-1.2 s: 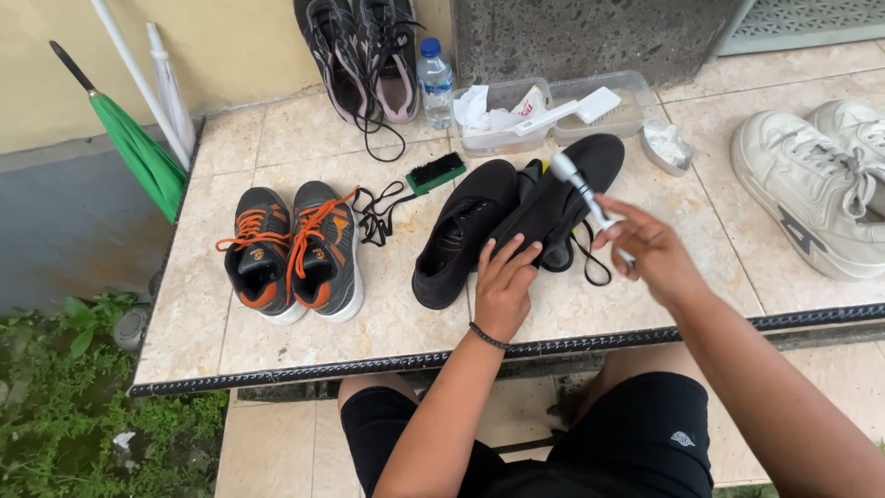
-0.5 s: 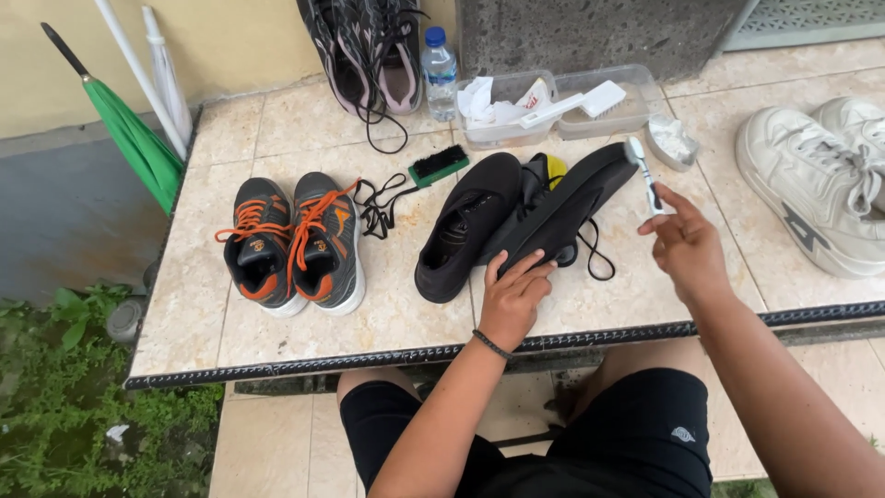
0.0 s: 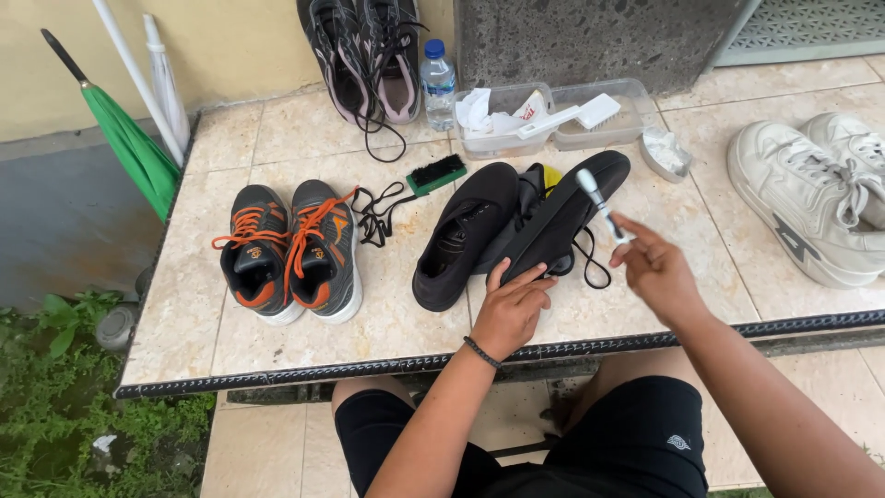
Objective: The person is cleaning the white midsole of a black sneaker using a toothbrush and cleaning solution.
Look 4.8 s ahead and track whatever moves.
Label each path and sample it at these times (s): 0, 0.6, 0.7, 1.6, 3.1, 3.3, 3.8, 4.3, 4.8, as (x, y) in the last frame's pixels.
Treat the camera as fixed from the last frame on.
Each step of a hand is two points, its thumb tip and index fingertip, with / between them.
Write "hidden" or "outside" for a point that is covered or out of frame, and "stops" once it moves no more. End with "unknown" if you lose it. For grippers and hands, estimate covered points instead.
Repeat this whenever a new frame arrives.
white and black toothbrush: (604, 210) (549, 276) (570, 251) (607, 206) (532, 311) (579, 251) (558, 274) (546, 294) (566, 231)
left hand: (541, 296)/(542, 311) (549, 305)/(518, 263) (551, 307)/(520, 266) (551, 305)/(493, 266) (550, 303)/(492, 264) (547, 297)/(494, 262) (543, 297)/(495, 253) stops
right hand: (629, 254)/(614, 220) (583, 312)/(562, 280) (607, 297)/(586, 259) (637, 260)/(616, 213) (566, 344)/(545, 314) (609, 293)/(593, 259) (596, 311)/(576, 278) (581, 312)/(560, 293) (584, 226)/(574, 219)

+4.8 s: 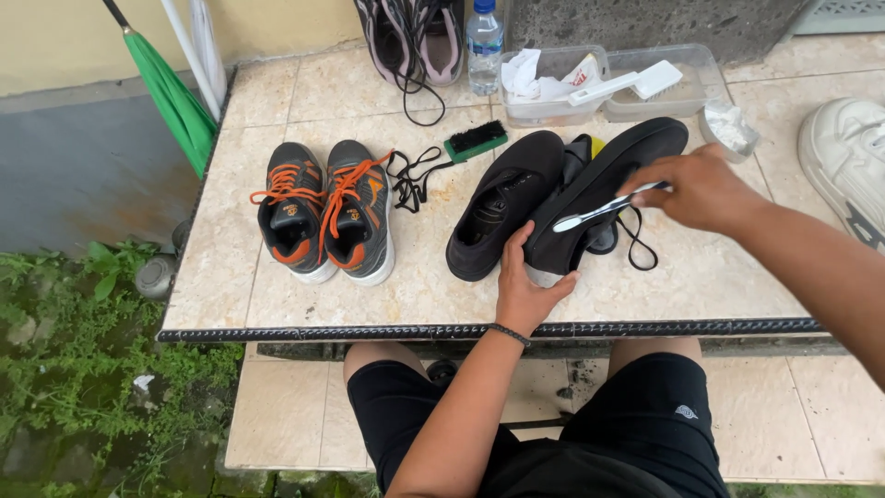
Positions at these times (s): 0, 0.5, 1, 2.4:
white and black toothbrush: (608, 206) (600, 209) (608, 175) (575, 243)
right hand: (629, 202)/(618, 194) (621, 199)/(617, 194) (635, 166)/(631, 158) (599, 235)/(597, 231)

